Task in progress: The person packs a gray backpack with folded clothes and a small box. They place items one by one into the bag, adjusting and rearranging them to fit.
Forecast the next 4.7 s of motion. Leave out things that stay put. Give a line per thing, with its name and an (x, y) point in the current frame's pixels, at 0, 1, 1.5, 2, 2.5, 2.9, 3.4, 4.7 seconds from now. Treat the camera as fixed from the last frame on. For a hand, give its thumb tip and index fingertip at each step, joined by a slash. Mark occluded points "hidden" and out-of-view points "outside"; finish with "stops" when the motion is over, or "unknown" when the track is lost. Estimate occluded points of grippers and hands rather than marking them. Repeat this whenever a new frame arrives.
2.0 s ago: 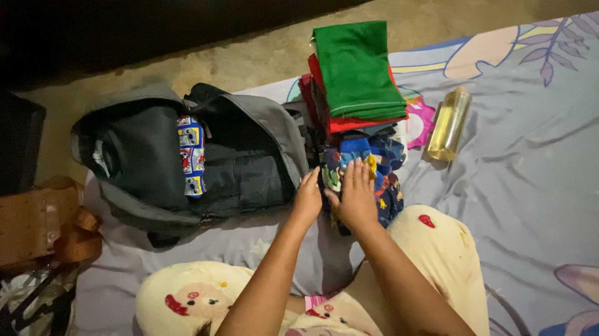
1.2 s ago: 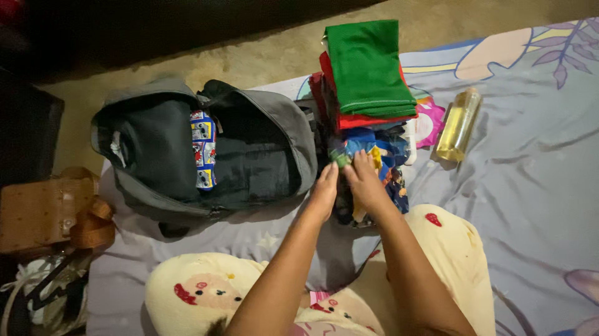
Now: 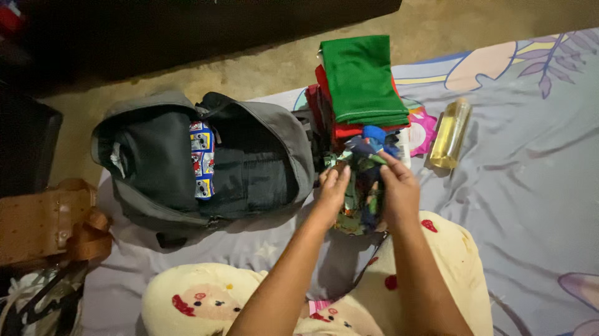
gray backpack: (203, 163) (203, 163) (211, 165) (218, 168) (209, 167) (208, 167) (208, 164) (193, 166)
blue multicolored patterned clothes: (363, 182) (288, 173) (262, 166) (191, 155) (199, 164) (188, 162) (198, 157) (195, 157)
left hand: (345, 168)/(338, 166) (275, 174)/(275, 169) (208, 176)/(199, 162) (153, 183)/(157, 165) (156, 172)/(151, 152) (156, 173)/(152, 153) (165, 169)/(160, 149) (302, 177)/(309, 163)
right hand: (383, 169)/(379, 155) (296, 167)/(298, 166) (265, 166)/(265, 159) (196, 161)/(197, 160) (197, 167)/(204, 162) (188, 166)/(208, 143) (190, 160)/(201, 151) (357, 177)/(355, 167)

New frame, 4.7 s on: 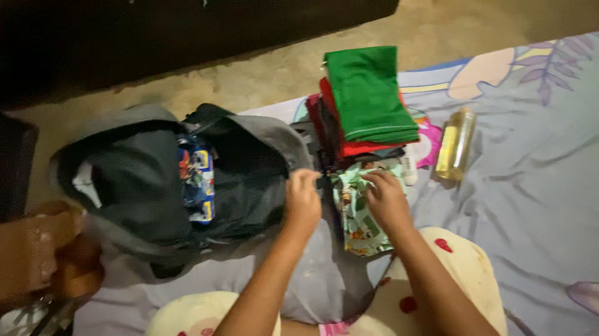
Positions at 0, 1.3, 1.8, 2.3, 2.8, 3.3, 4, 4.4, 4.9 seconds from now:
gray backpack: (187, 185) (187, 185) (187, 185) (187, 185) (187, 185) (187, 185) (187, 185) (187, 185) (197, 177)
mint green cartoon-print shorts: (369, 207) (380, 205) (376, 203) (371, 201) (366, 202) (350, 187) (222, 174) (224, 179) (224, 168)
left hand: (310, 191)/(317, 176) (379, 194)/(376, 178) (364, 200)/(370, 180) (372, 190)/(365, 187) (353, 194)/(360, 186) (323, 165)/(328, 163) (208, 168)/(189, 149) (218, 177)/(216, 161) (258, 180)/(247, 157)
right hand: (367, 188)/(365, 177) (400, 179)/(407, 168) (392, 179)/(400, 170) (374, 181)/(366, 173) (384, 182)/(372, 190) (349, 183)/(343, 150) (257, 173)/(246, 150) (260, 170)/(266, 153) (260, 143)/(254, 119)

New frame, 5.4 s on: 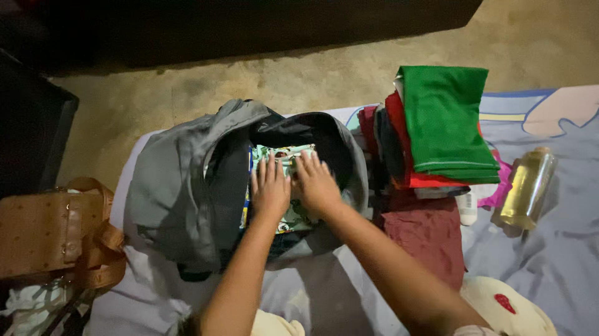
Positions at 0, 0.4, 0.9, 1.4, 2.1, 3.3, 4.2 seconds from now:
mint green cartoon-print shorts: (285, 185) (292, 194) (300, 192) (296, 191) (315, 209) stops
maroon shorts: (426, 241) (426, 241) (426, 241) (426, 241) (411, 224) (335, 182) (294, 180)
left hand: (290, 177)/(279, 156) (226, 150)/(192, 128) (283, 169)/(275, 144) (287, 182)/(281, 161) (402, 227)/(391, 196) (307, 164)/(303, 158) (296, 184)/(285, 161)
right hand: (297, 183)/(300, 159) (279, 196)/(286, 167) (289, 192)/(292, 161) (300, 184)/(310, 160) (425, 212)/(467, 189) (359, 154)/(383, 124) (298, 185)/(305, 160)

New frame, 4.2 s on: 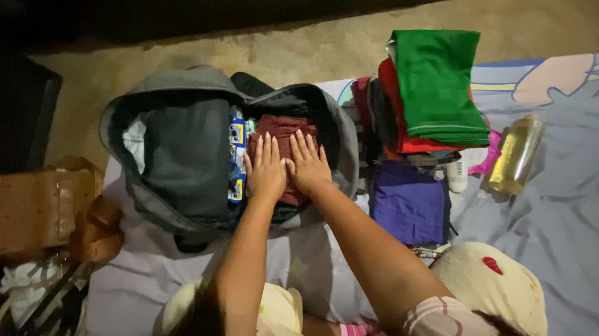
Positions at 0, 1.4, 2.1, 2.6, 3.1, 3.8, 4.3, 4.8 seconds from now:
purple folded garment: (410, 203) (415, 196) (414, 199) (405, 179) (292, 136) (285, 150) (290, 144) (289, 145)
gray cartoon-print drawstring shorts: hidden hidden hidden (425, 253) (303, 193) (295, 197) (289, 194) (283, 191)
left hand: (285, 161)/(273, 137) (410, 197)/(397, 182) (390, 184)/(374, 186) (381, 178)/(369, 154) (273, 140)/(243, 122) (271, 150)/(250, 137) (278, 140)/(264, 133) (275, 144)/(261, 131)
right hand: (287, 162)/(294, 137) (414, 186)/(414, 177) (398, 188)/(405, 176) (428, 174)/(436, 161) (311, 133)/(341, 106) (301, 151)/(326, 120) (278, 198)/(288, 140) (278, 193)/(284, 137)

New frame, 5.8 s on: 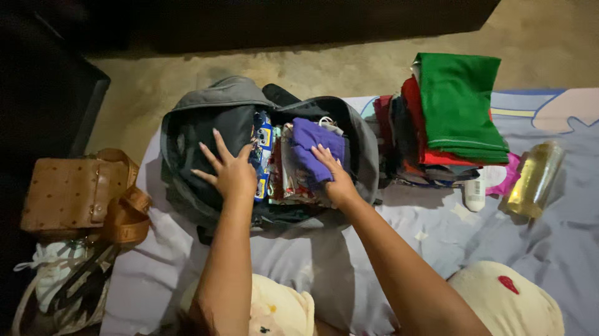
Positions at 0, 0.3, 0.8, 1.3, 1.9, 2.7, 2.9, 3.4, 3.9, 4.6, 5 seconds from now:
maroon shorts: hidden hidden hidden hidden hidden (311, 171) (306, 147) (299, 153) (299, 131) (280, 139) (280, 139)
purple folded garment: (317, 147) (318, 133) (242, 127) (243, 129) (244, 126) (236, 151) (236, 151) (236, 151) (236, 151) hidden hidden
gray cartoon-print drawstring shorts: (298, 170) (298, 170) (298, 170) (298, 170) (298, 170) (323, 129) (324, 97) (250, 119) (256, 109) (248, 129) (250, 131)
left hand: (246, 167)/(251, 149) (227, 152)/(236, 132) (222, 135)/(225, 125) (223, 135)/(225, 126) (233, 143)/(239, 124) (233, 160)/(244, 131) (221, 146)/(232, 120) (219, 145)/(224, 122) (219, 147)/(228, 121) (222, 134)/(225, 123) (228, 146)/(235, 122)
right hand: (329, 186)/(312, 151) (318, 165)/(315, 131) (248, 164)/(233, 130) (225, 163)/(222, 136) (230, 177)/(218, 151) (347, 140)/(341, 146) (347, 122)/(338, 136) (244, 168)/(231, 134) (268, 138)/(261, 113) (219, 166)/(211, 155) (260, 172)/(248, 165)

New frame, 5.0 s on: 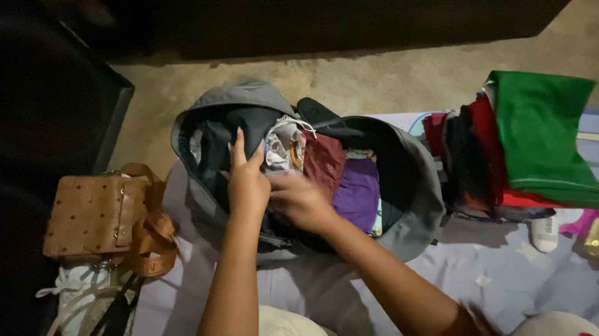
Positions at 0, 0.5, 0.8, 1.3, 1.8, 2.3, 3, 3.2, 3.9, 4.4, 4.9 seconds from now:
gray backpack: (306, 177) (298, 169) (297, 171) (292, 171) stops
maroon shorts: (323, 163) (315, 173) (334, 181) (446, 187) (356, 204) (358, 195) (351, 188) (353, 183) (341, 185) (352, 183) (355, 182)
left hand: (259, 169)/(267, 141) (267, 165)/(257, 134) (267, 156)/(265, 134) (324, 152)/(289, 131) (324, 179)/(325, 173) (327, 181)/(325, 177) (318, 176)/(325, 159) (323, 170)/(322, 148) (336, 184)/(324, 159) (321, 195)/(327, 181) (355, 196)/(350, 175)
right hand: (292, 196)/(280, 188) (339, 151)/(343, 153) (365, 161)/(366, 157) (403, 134)/(421, 107) (353, 184)/(354, 189) (355, 188)/(369, 148) (366, 185)/(385, 162) (369, 187)/(375, 157) (347, 175)/(354, 151) (324, 228)/(330, 184) (401, 187)/(419, 165)

